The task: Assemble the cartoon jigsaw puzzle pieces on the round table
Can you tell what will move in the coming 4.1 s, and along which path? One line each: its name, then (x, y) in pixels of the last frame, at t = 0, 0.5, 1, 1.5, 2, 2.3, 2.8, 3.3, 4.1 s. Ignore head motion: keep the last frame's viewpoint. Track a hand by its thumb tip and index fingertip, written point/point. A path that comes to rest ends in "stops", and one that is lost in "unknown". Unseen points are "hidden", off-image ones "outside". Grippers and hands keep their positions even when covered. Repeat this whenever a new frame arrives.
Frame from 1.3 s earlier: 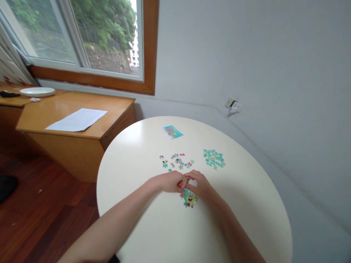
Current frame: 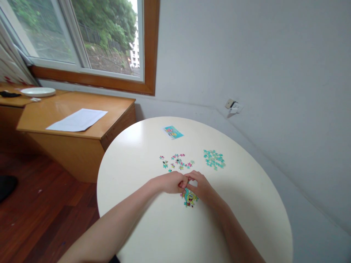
left hand: (180, 192)/(179, 191) (184, 195)/(181, 194) (185, 195)/(181, 194) (185, 194)/(181, 193) (184, 194)/(181, 191) (183, 194)/(181, 191) (183, 193)/(181, 190) (183, 191)/(181, 189) (177, 160)/(175, 165)
right hand: (184, 183)/(183, 180) (186, 183)/(182, 178) (187, 182)/(183, 179) (186, 183)/(182, 179) (186, 182)/(183, 179) (186, 183)/(183, 180) (185, 182)/(183, 180) (185, 182)/(183, 181) (191, 174)/(188, 174)

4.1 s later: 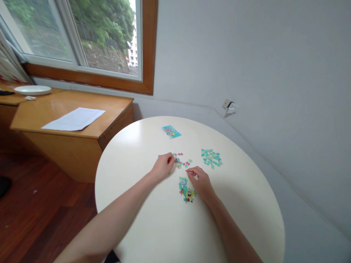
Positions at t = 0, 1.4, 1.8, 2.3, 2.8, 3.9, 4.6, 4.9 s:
left hand: (175, 158)/(173, 164) (174, 162)/(174, 167) (172, 164)/(174, 167) (174, 165)/(175, 169) (174, 164)/(175, 169) (174, 168)/(177, 172) (184, 176)/(186, 180) (179, 168)/(181, 172)
right hand: (189, 172)/(186, 172) (189, 173)/(186, 168) (189, 173)/(185, 169) (190, 173)/(186, 168) (189, 173)/(185, 169) (189, 174)/(185, 169) (188, 174)/(185, 171) (189, 173)/(186, 165)

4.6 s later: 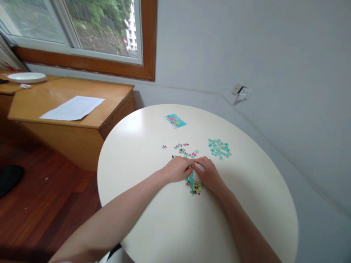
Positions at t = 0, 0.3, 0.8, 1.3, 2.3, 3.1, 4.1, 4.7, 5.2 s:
pink jigsaw piece: (194, 154) (194, 154) (193, 155) (193, 155) (198, 160) stops
left hand: (190, 168)/(192, 171) (185, 160)/(186, 164) (178, 156)/(181, 156) (178, 156)/(180, 157) (177, 156)/(180, 157) (176, 156)/(179, 157) (176, 156)/(179, 157) (176, 156)/(179, 157) (181, 156)/(184, 157)
right hand: (194, 166)/(190, 162) (195, 165)/(192, 156) (195, 164)/(193, 155) (195, 163)/(193, 154) (199, 162)/(199, 160) (200, 162)/(200, 162) stops

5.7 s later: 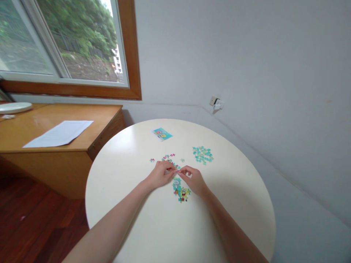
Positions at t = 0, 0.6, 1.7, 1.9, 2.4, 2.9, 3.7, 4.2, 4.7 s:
left hand: (175, 171)/(176, 174) (175, 173)/(176, 176) (175, 175)/(172, 181) (176, 176)/(174, 182) (177, 176)/(173, 181) (177, 179)/(173, 180) (177, 178)/(172, 179) (179, 178)/(173, 180) (180, 177)/(174, 180)

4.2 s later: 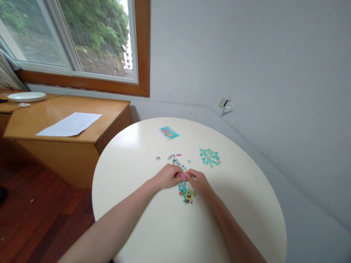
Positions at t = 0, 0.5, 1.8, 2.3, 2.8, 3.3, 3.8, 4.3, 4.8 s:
pink jigsaw piece: (184, 177) (184, 176) (187, 176) (183, 171) (176, 163) stops
left hand: (184, 178)/(178, 180) (185, 178)/(179, 181) (185, 178)/(183, 181) (182, 170)/(178, 176) (175, 162)/(174, 169) (173, 162)/(173, 168) stops
right hand: (185, 174)/(184, 179) (185, 174)/(185, 179) (186, 173)/(188, 180) (187, 172)/(186, 179) (188, 171)/(186, 173) (188, 172)/(184, 166) (188, 173)/(186, 170) stops

